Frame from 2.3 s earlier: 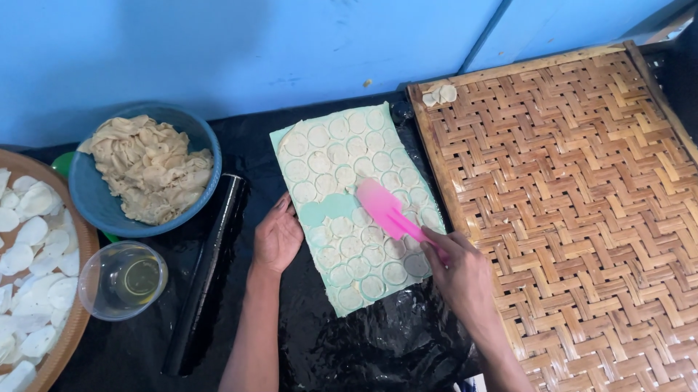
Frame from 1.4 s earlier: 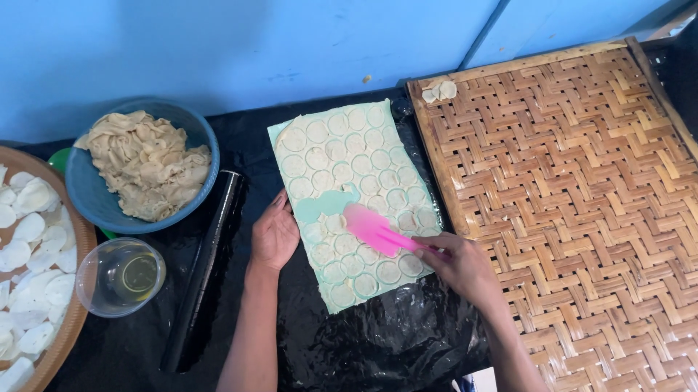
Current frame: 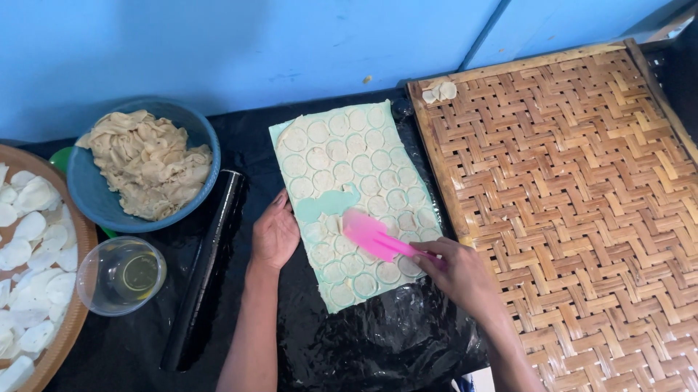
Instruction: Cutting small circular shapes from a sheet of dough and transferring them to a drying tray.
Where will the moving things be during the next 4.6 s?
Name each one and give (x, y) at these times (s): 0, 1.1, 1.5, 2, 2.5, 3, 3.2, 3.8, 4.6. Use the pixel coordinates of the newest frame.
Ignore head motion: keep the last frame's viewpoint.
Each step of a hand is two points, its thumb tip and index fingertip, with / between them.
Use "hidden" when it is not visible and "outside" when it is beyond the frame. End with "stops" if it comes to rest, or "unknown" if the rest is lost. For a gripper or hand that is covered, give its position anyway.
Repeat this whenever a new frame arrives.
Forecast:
pink spatula: (377, 240) (370, 243) (375, 243) (377, 237) (377, 242) (372, 240) (369, 240) (433, 174) (479, 112)
small dough circle: (335, 224) (335, 224) (333, 224) (333, 222) (333, 222) (335, 221) (334, 221) (412, 144) (463, 86)
right hand: (415, 260)/(415, 245) (420, 269)/(408, 251) (425, 265)/(405, 244) (424, 267)/(420, 249) (417, 268)/(416, 253) (409, 265)/(410, 253) (407, 265)/(407, 252) (460, 218)/(459, 207) (498, 140)/(503, 128)

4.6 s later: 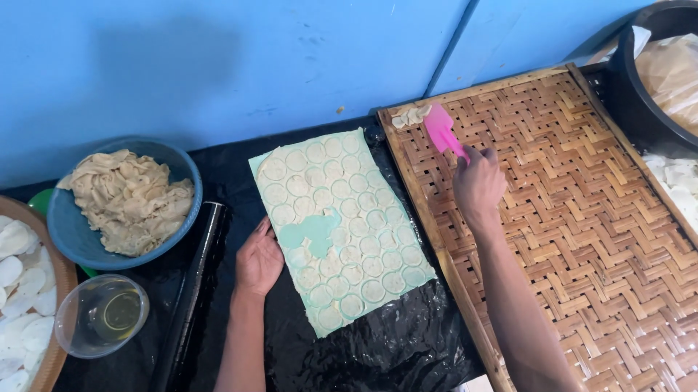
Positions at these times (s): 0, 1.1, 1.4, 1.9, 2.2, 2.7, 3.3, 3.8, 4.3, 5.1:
pink spatula: (443, 133) (380, 245) (380, 248) (372, 239) (375, 235) (377, 246) (369, 248) (428, 172) (451, 132) (471, 137)
small dough circle: (340, 236) (340, 236) (340, 236) (340, 236) (340, 236) (340, 236) (336, 239) (404, 146) (436, 109) (422, 120)
right hand: (462, 157)/(466, 147) (418, 276)/(419, 258) (417, 280)/(417, 262) (407, 266)/(406, 248) (409, 265)/(410, 246) (410, 271)/(412, 252) (409, 274)/(407, 262) (452, 213)/(445, 203) (467, 161)/(466, 156) (491, 173)/(495, 157)

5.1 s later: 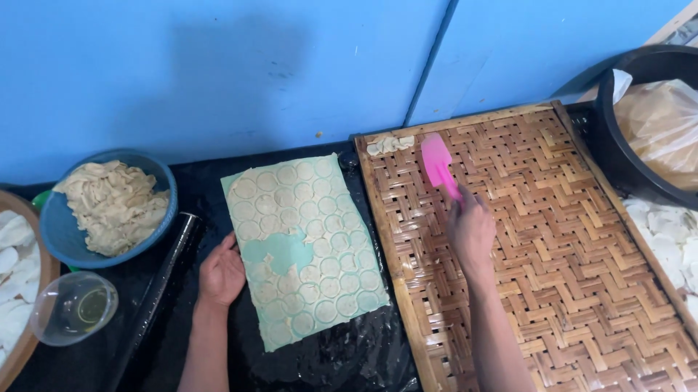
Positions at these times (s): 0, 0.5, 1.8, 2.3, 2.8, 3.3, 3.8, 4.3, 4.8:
pink spatula: (438, 166) (423, 224) (344, 269) (341, 268) (343, 266) (341, 270) (340, 267) (343, 271) (369, 241)
small dough circle: (310, 273) (310, 273) (310, 273) (310, 273) (310, 273) (310, 273) (310, 273) (315, 249) (344, 214)
left hand: (225, 241)/(246, 226) (222, 231)/(242, 221) (200, 209)/(239, 199) stops
right hand: (456, 202)/(461, 187) (450, 271)/(456, 253) (370, 297)/(378, 284) (366, 292)/(375, 281) (368, 291)/(377, 280) (364, 293)/(374, 284) (366, 289)/(374, 279) (374, 300)/(374, 293) (392, 283)/(392, 275)

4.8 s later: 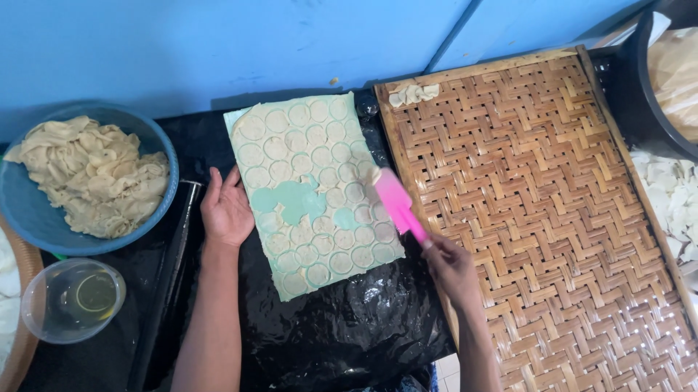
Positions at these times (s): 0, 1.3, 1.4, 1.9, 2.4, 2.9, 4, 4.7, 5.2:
pink spatula: (398, 205) (480, 109) (478, 113) (401, 231) (399, 231) (385, 233) (357, 172) (401, 237) (386, 234)
small dough circle: (372, 175) (453, 84) stops
right hand: (426, 250)/(423, 240) (492, 146)/(496, 132) (492, 156)/(496, 143) (432, 269)/(438, 254) (431, 266)/(433, 251) (423, 269)/(420, 257) (374, 214)/(388, 214) (427, 272)/(434, 264) (413, 267)/(415, 265)

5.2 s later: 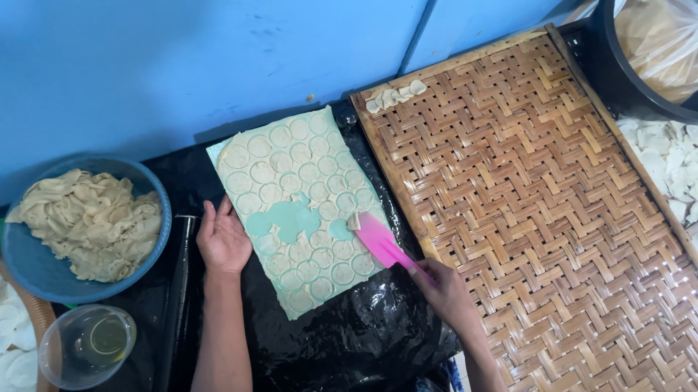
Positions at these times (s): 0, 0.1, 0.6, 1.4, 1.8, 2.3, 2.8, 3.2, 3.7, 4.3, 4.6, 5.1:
pink spatula: (381, 242) (376, 243) (439, 128) (453, 91) (420, 159) (413, 244) (406, 247) (399, 241) (409, 205) (452, 100) (457, 94) (436, 159)
small dough circle: (354, 221) (349, 224) (423, 100) (433, 76) (428, 84) stops
small dough circle: (379, 216) (379, 216) (379, 216) (379, 216) (379, 216) (379, 216) (379, 216) (376, 218) (386, 176) (441, 74) (441, 73) (437, 81)
right hand: (411, 271)/(415, 268) (410, 274)/(412, 272) (454, 168)/(460, 162) (471, 121)/(474, 111) (454, 196)/(455, 183) (442, 278)/(445, 266) (433, 276)/(437, 267) (432, 275)/(433, 263) (439, 245)/(436, 233) (469, 127)/(472, 121) (475, 117)/(478, 108) (471, 195)/(471, 183)

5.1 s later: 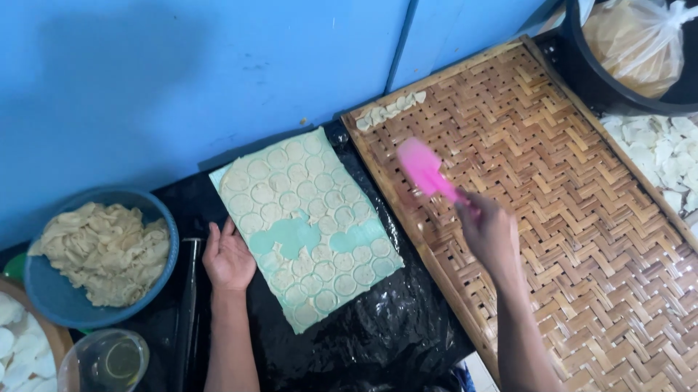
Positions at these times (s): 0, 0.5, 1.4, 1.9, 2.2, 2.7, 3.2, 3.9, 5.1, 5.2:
pink spatula: (425, 171) (418, 267) (406, 266) (434, 182) (450, 119) (446, 115) (459, 103) (403, 266) (392, 239) (408, 216)
small dough circle: (381, 247) (381, 247) (379, 250) (411, 155) (440, 94) (428, 96) stops
small dough circle: (362, 255) (362, 255) (362, 255) (362, 255) (362, 255) (362, 255) (362, 255) (362, 255) (362, 222) (380, 192)
right hand: (462, 203)/(461, 192) (451, 297)/(453, 286) (442, 293)/(441, 284) (460, 219)/(455, 210) (465, 154)/(465, 147) (459, 144)/(461, 136) (474, 137)/(479, 121) (440, 290)/(441, 276) (436, 272)/(427, 263) (443, 251)/(434, 243)

